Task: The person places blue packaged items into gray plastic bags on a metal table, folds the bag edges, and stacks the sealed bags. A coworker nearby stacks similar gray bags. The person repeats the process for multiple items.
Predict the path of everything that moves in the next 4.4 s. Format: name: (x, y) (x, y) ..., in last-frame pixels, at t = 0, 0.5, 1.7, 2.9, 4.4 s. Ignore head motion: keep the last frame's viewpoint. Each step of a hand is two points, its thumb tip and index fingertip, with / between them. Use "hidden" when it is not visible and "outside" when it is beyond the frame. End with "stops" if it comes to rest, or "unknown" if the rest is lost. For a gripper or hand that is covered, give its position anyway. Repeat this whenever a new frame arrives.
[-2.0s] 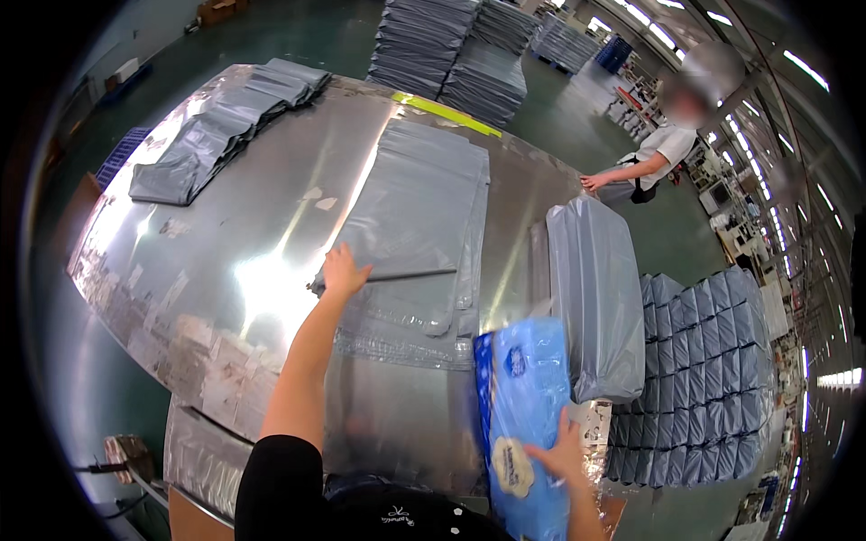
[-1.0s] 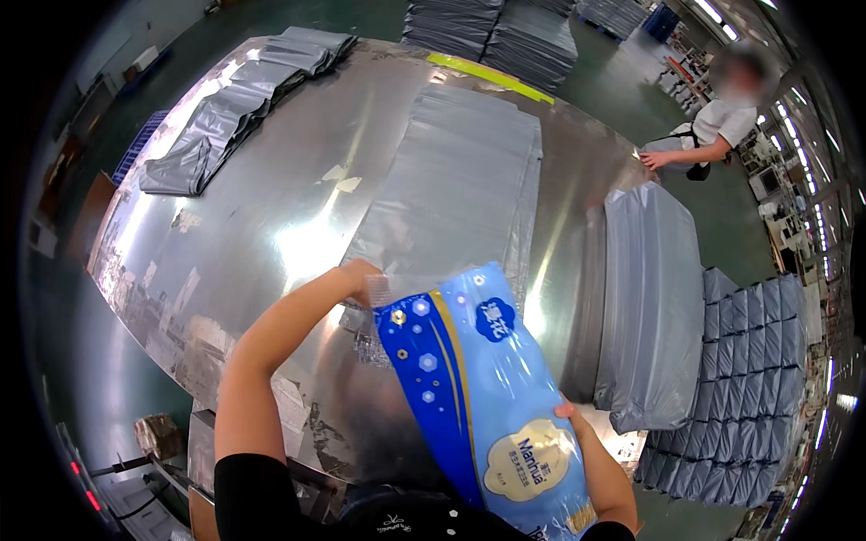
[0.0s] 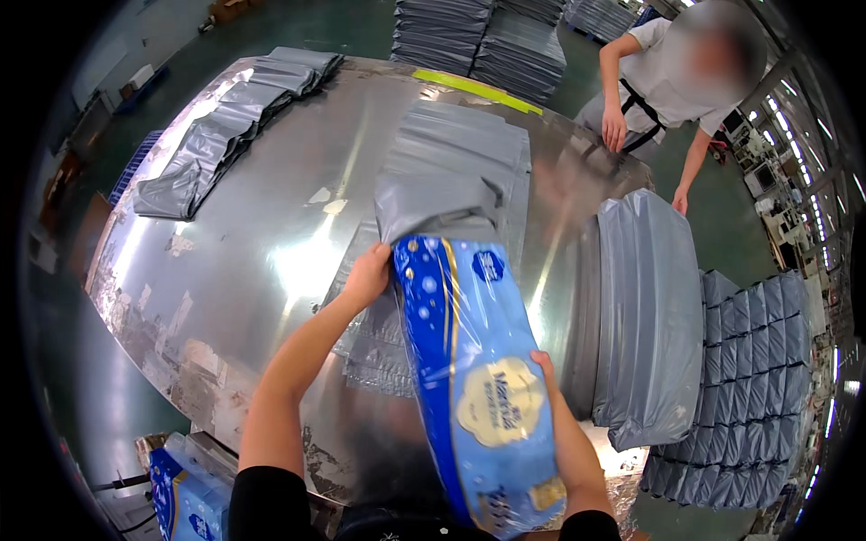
blue tissue pack: (476, 379) (439, 356) hidden hidden hidden
gray plastic mailer bag: (444, 196) (435, 191) (442, 320) (436, 315) (439, 298)
left hand: (384, 260)/(385, 254) (381, 243)/(378, 235) (376, 466)/(372, 465) (409, 442)/(429, 435) (350, 413)/(347, 411)
right hand: (517, 345)/(498, 346) (492, 252)/(495, 242) (435, 474)/(438, 461) (441, 493)/(435, 481) (514, 444)/(516, 439)

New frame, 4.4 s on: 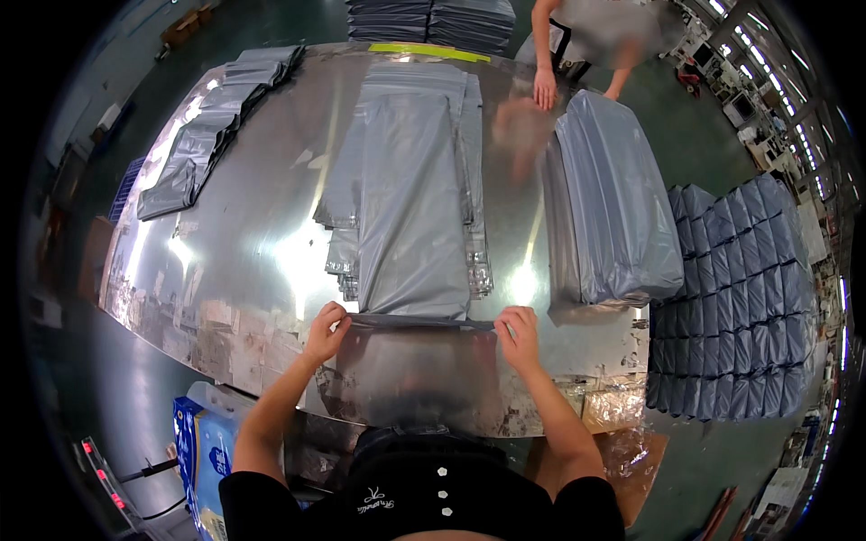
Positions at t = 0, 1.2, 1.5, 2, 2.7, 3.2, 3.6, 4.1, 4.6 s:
gray plastic mailer bag: (413, 210) (642, 184) stops
blue tissue pack: (206, 467) (206, 467) (229, 437) (309, 327) (541, 320) (569, 334) (529, 335) (479, 333) (432, 331)
gray plastic mailer bag: hidden (399, 165) (399, 165) (399, 165) (394, 150) (402, 179) (399, 161) (404, 138) (391, 157)
left hand: (349, 320)/(346, 319) (565, 337)/(572, 288) (183, 441)/(169, 438) (244, 362)/(242, 374) (363, 226)/(366, 218) (388, 268)/(388, 255) (373, 220)/(363, 215) (371, 200)/(368, 201) (339, 221)/(332, 222)
right hand: (499, 324)/(500, 319) (711, 249)/(702, 244) (421, 349)/(414, 338) (319, 350)/(348, 293) (547, 361)/(575, 302) (622, 360)/(615, 317) unknown

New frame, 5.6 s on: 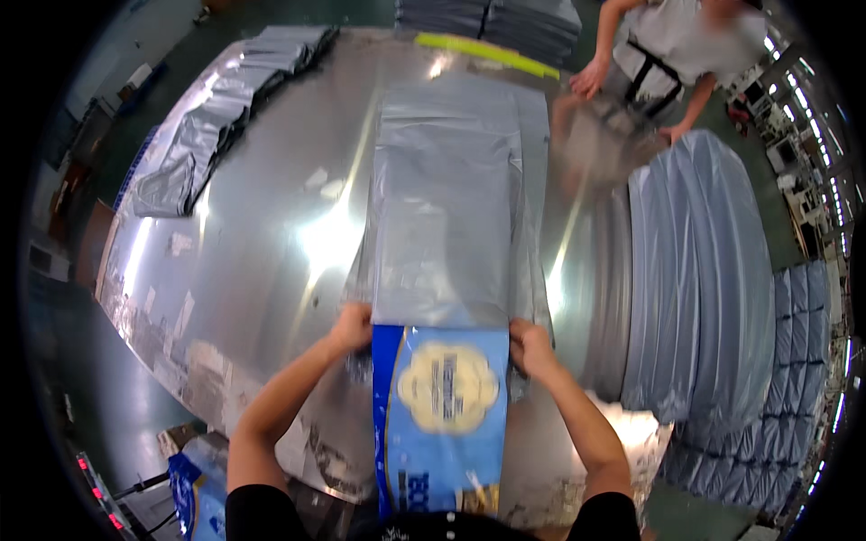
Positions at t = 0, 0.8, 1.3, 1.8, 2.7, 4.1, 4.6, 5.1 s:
gray plastic mailer bag: (444, 223) (458, 336) (448, 338) (484, 333) (460, 317) (478, 276) (793, 289) (759, 270)
blue tissue pack: (198, 499) (198, 499) (198, 499) (198, 499) (198, 499) (198, 499) (198, 499) (226, 383)
left hand: (382, 321)/(381, 315) (386, 460)/(377, 462) (380, 471)/(386, 475) (380, 467)/(384, 460) (416, 458)/(430, 436) (402, 405)/(400, 374) (763, 530)/(790, 458) (170, 389)/(149, 377)
right hand: (513, 335)/(510, 332) (514, 482)/(522, 475) (391, 476)/(391, 461) (621, 528)/(629, 522) (463, 479)/(460, 471) (555, 400)/(540, 383) unknown

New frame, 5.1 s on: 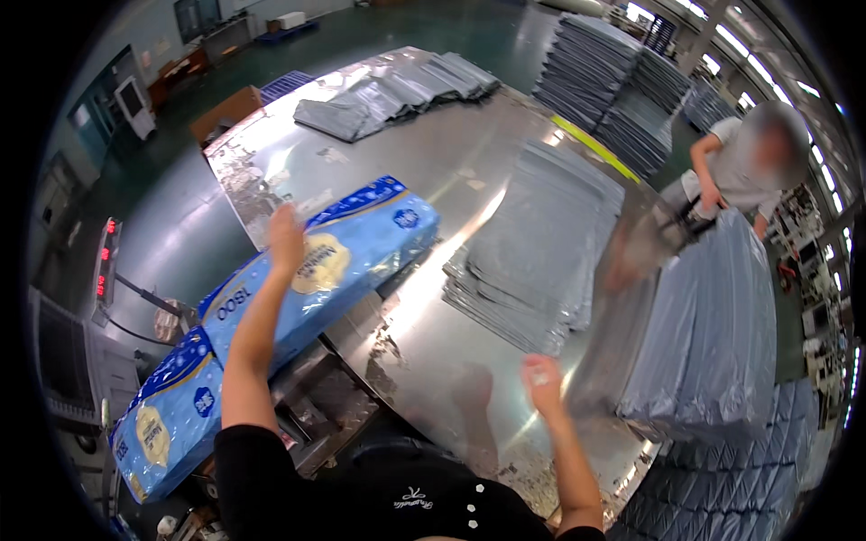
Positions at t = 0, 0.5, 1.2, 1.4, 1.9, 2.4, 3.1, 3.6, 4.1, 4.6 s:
blue tissue pack: (322, 266) (432, 279) (562, 419) (509, 382) (528, 329) (541, 252) (533, 254) (536, 252) (519, 278) (436, 456)
gray plastic mailer bag: (548, 237) (548, 237) (549, 229) (560, 215) (562, 191) (564, 189) (550, 188) (551, 192) (548, 202) (531, 331)
left hand: (302, 225)/(292, 206) (389, 318)/(378, 330) (499, 260)/(504, 256) (520, 240)/(518, 235) (517, 215)/(514, 214) (515, 194)/(510, 195) (519, 193)/(517, 189) (513, 193)/(513, 191) (500, 221)/(498, 217) (401, 400)/(403, 401)
right hand: (526, 371)/(528, 361) (461, 302)/(478, 282) (593, 469)/(609, 437) (584, 434)/(567, 415) (551, 370)/(553, 360) (585, 244)/(586, 241) (576, 239)/(574, 237) (578, 236)/(578, 232) (567, 260)/(566, 259) (496, 462)/(498, 447)

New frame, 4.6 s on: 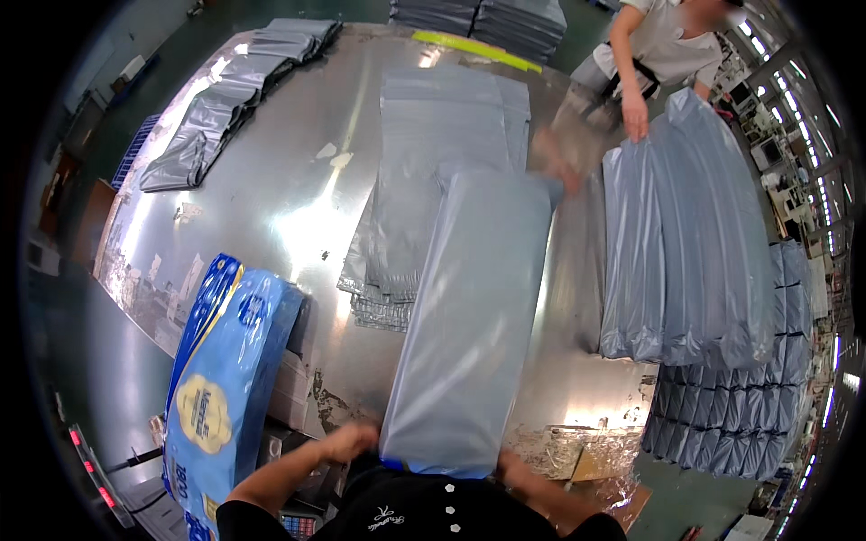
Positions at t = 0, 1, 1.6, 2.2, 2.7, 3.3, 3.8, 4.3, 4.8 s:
gray plastic mailer bag: (471, 318) (484, 281) (484, 287) (483, 281) (493, 284) (491, 283) (489, 275) (487, 250) (677, 228)
left hand: (369, 446)/(371, 446) (396, 419)/(397, 411) (392, 420)/(388, 404) (434, 395)/(455, 388) (431, 396)/(453, 388) (425, 403)/(444, 392) (387, 385)/(406, 379) (411, 330)/(415, 323) (676, 423)/(682, 371)
right hand: (492, 456)/(488, 441) (399, 420)/(401, 415) (482, 432)/(484, 431) (453, 442)/(455, 431) (644, 475)/(652, 463) (645, 491)/(652, 481) (513, 432)/(515, 417) (537, 353)/(529, 341) (767, 405)/(762, 370)

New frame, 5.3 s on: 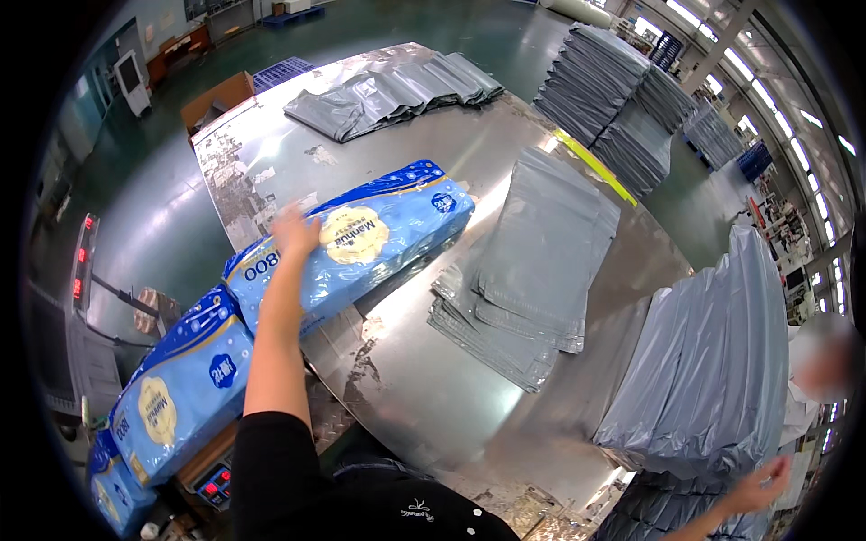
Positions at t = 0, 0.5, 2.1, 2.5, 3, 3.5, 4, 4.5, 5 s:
blue tissue pack: (349, 243) (445, 308) (541, 289) (538, 286) (520, 316) (437, 408) hidden hidden hidden
gray plastic mailer bag: (545, 243) (545, 243) (570, 204) (573, 213) (581, 231) (539, 304) (530, 336) stops
left hand: (324, 213)/(305, 199) (418, 352)/(404, 356) (534, 227)/(530, 222) (540, 220)/(534, 219) (533, 241)/(536, 228) (439, 349)/(448, 338) (407, 408)/(406, 402) (408, 404)/(408, 411) (410, 396)/(420, 390)
right hand: (761, 455)/(776, 452) (470, 334)/(490, 303) (571, 324)/(575, 321) (588, 278)/(589, 276) (587, 295)/(580, 292) (499, 431)/(498, 429) (491, 478)/(494, 481) (422, 403)/(426, 399) outside

